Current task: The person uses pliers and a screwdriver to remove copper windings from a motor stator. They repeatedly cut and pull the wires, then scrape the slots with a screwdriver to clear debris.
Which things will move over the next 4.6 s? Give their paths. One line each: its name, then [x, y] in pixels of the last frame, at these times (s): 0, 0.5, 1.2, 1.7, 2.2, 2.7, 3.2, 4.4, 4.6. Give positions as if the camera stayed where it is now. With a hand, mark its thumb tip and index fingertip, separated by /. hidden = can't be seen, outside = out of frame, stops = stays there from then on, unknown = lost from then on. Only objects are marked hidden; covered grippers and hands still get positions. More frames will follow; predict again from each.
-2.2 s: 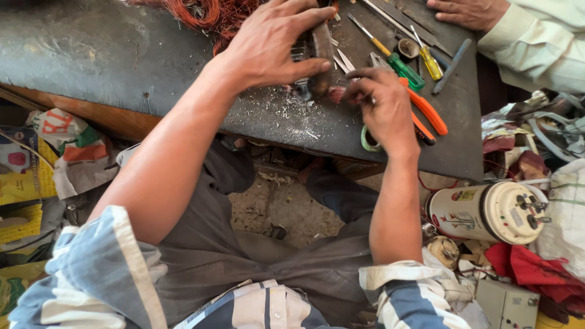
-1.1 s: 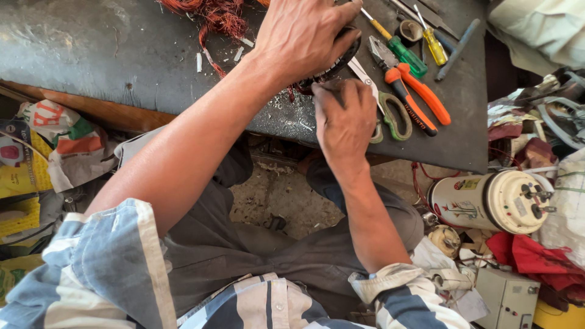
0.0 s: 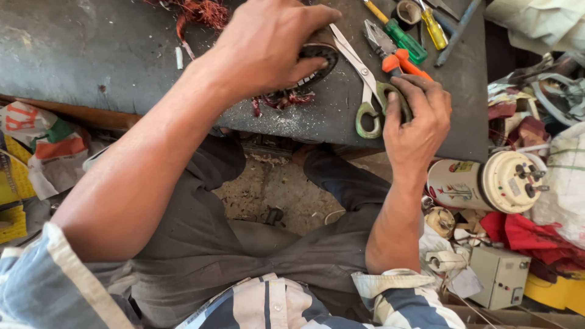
round metal motor stator: [306, 62] [306, 59] [315, 62] [318, 66] [325, 62] [336, 58] [326, 62] stops
orange-handled pliers: [396, 60] [396, 60] [399, 62] [390, 118] [353, 117] [352, 120] [347, 131] [339, 132] [334, 136]
left hand: [320, 61]/[329, 10] [324, 56]/[329, 16] [329, 59]/[357, 8] [346, 53]/[360, 5] [349, 53]/[361, 9] [357, 57]/[372, 9] [355, 56]/[364, 8] [359, 49]/[355, 1] [361, 52]/[356, 4]
right hand: [393, 96]/[395, 81] [384, 111]/[390, 96] [426, 104]/[433, 80] [425, 157]/[423, 134] [397, 148]/[391, 120] [391, 150]/[388, 134] [361, 171]/[369, 142] [355, 175]/[349, 168] [344, 178]/[339, 171]

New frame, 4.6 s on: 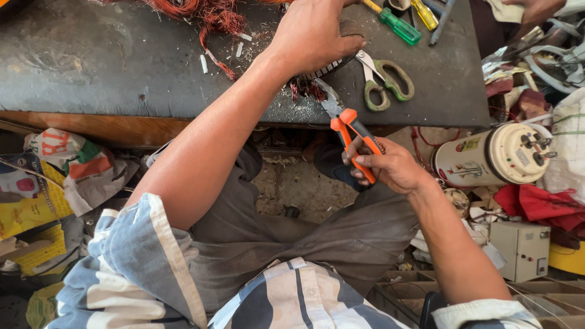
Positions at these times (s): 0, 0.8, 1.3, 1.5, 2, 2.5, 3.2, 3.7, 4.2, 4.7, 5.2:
round metal motor stator: [329, 57] [328, 57] [320, 53] [318, 54] [321, 54] [317, 57] [301, 55] [299, 58] [299, 57] [303, 56] [304, 56]
orange-handled pliers: [345, 121] [357, 103] [344, 118] [332, 125] [348, 115] [357, 115] [412, 60] stops
small yellow-handled screwdriver: [422, 12] [422, 12] [422, 12] [422, 12] [422, 12] [422, 12] [417, 3] [449, 13] [331, 88] [324, 89] [320, 84]
left hand: [359, 42]/[350, 0] [362, 37]/[342, 13] [356, 25]/[329, 25] [353, 29]/[326, 34] [354, 35]/[335, 7] [336, 46]/outside [319, 63]/[328, 30] [314, 63]/[332, 33] [311, 61]/[323, 33] [317, 58]/[332, 31] [325, 57]/[338, 31]
right hand: [358, 160]/[352, 156] [397, 137]/[386, 116] [366, 163]/[357, 154] [343, 173]/[340, 163] [369, 162]/[361, 138] [380, 166]/[375, 136] [426, 18]/outside [444, 28]/[443, 17] [334, 110]/[326, 95] [335, 111]/[320, 97] [331, 102]/[317, 93]

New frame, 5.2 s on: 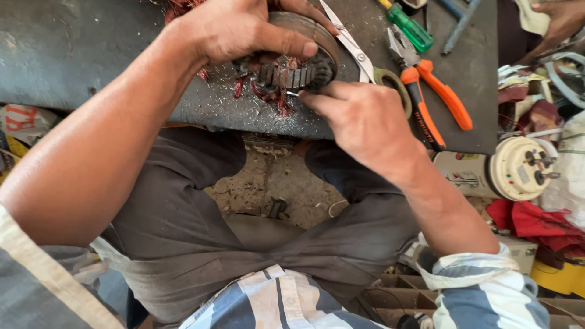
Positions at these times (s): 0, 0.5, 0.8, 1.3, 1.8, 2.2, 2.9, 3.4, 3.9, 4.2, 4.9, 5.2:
round metal motor stator: [292, 55] [292, 50] [290, 47] [284, 48] [286, 47] [287, 47] [282, 45] [288, 46] [287, 53] [290, 53] [288, 56] [289, 58]
small yellow-handled screwdriver: [303, 95] [304, 98] [302, 96] [302, 96] [302, 97] [300, 94] [312, 107] [302, 81] [317, 112] [313, 107] [302, 99] [301, 96]
left hand: [316, 60]/[335, 29] [316, 46]/[332, 23] [314, 43]/[334, 23] [317, 44]/[336, 28] [297, 26]/[293, 32] [309, 33]/[316, 28] [298, 23]/[296, 27] [308, 45]/[315, 23] [306, 59]/[325, 27] [301, 64]/[322, 31] [301, 70]/[322, 34] [301, 73]/[323, 38]
right hand: [320, 112]/[305, 99] [315, 111]/[303, 95] [320, 108]/[305, 95] [313, 94]/[310, 94] [306, 110]/[302, 95] [307, 106]/[305, 96] [308, 114]/[310, 95] [308, 85]/[312, 75] [321, 125]/[324, 113] [325, 126]/[314, 110] [324, 116]/[306, 103] [315, 116]/[304, 101]

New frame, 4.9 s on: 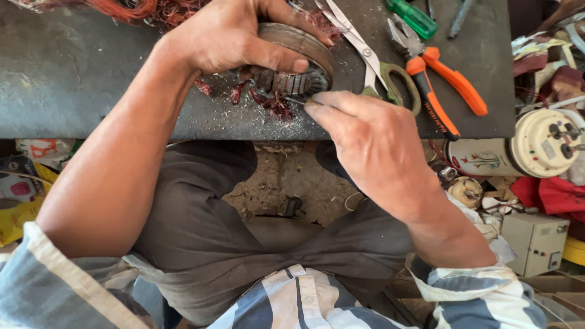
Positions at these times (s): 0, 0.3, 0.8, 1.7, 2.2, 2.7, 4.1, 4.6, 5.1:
round metal motor stator: [288, 60] [290, 63] [297, 68] [288, 62] [281, 57] [281, 56] [323, 49] [323, 56] [306, 44]
orange-handled pliers: [424, 62] [424, 62] [424, 62] [424, 62] [424, 62] [424, 62] [423, 58] [428, 52] [395, 116]
small yellow-handled screwdriver: [306, 104] [304, 102] [304, 109] [304, 112] [303, 120] [302, 132] [364, 24] stops
left hand: [302, 73]/[320, 34] [302, 76]/[322, 38] [309, 85]/[330, 49] [298, 71]/[318, 36] [293, 60]/[309, 31] [294, 60]/[307, 34] [353, 31]/[338, 15] [359, 72]/[393, 10] [310, 29]/[311, 32]
right hand: [330, 118]/[310, 107] [320, 120]/[308, 106] [320, 125]/[306, 112] [320, 130]/[310, 117] [315, 143]/[304, 122] [307, 146]/[298, 119] [413, 86]/[431, 51] [443, 93]/[455, 60] [419, 155]/[411, 122]

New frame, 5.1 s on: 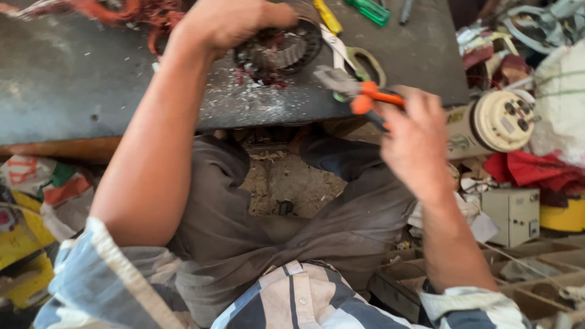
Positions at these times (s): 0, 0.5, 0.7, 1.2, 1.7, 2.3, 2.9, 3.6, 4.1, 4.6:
round metal motor stator: [279, 41] [274, 41] [275, 39] [282, 40] [281, 38] [290, 39] [293, 37] [297, 39] [293, 36] [296, 42]
orange-handled pliers: [367, 97] [330, 87] [324, 82] [319, 92] [313, 104] [314, 110] [321, 102] [306, 113] [314, 98] [309, 106]
left hand: [281, 27]/[282, 31] [278, 24]/[284, 11] [282, 25]/[291, 1] [294, 28]/outside [305, 19]/outside [310, 27]/outside [314, 24]/outside [319, 24]/[305, 1] [312, 16]/[294, 1] [327, 26]/[308, 4]
right hand: [393, 132]/[382, 102] [355, 110]/[351, 83] [349, 104]/[346, 77] [343, 117]/[337, 93] [328, 139]/[324, 131] [323, 147]/[322, 128] [342, 136]/[332, 120] [319, 152]/[304, 130] [334, 134]/[330, 111] [316, 142]/[305, 125]

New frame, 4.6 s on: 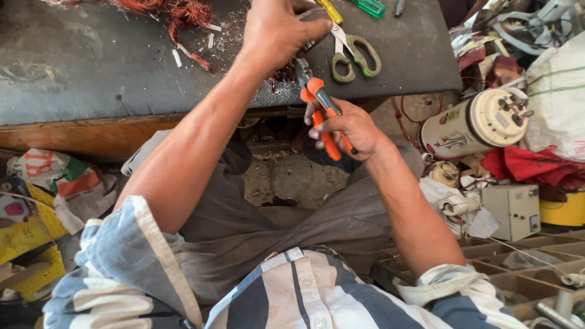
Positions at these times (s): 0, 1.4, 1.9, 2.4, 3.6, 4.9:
round metal motor stator: [300, 35] hidden [276, 38] [284, 39] [289, 40] [292, 39]
orange-handled pliers: [313, 91] [314, 67] [321, 118] [297, 114] [291, 119] [308, 121]
right hand: [319, 129]/[308, 113] [332, 104]/[328, 71] [360, 153]/[314, 135] [337, 146]/[291, 131] [302, 163]/[285, 136] [347, 153]/[298, 138]

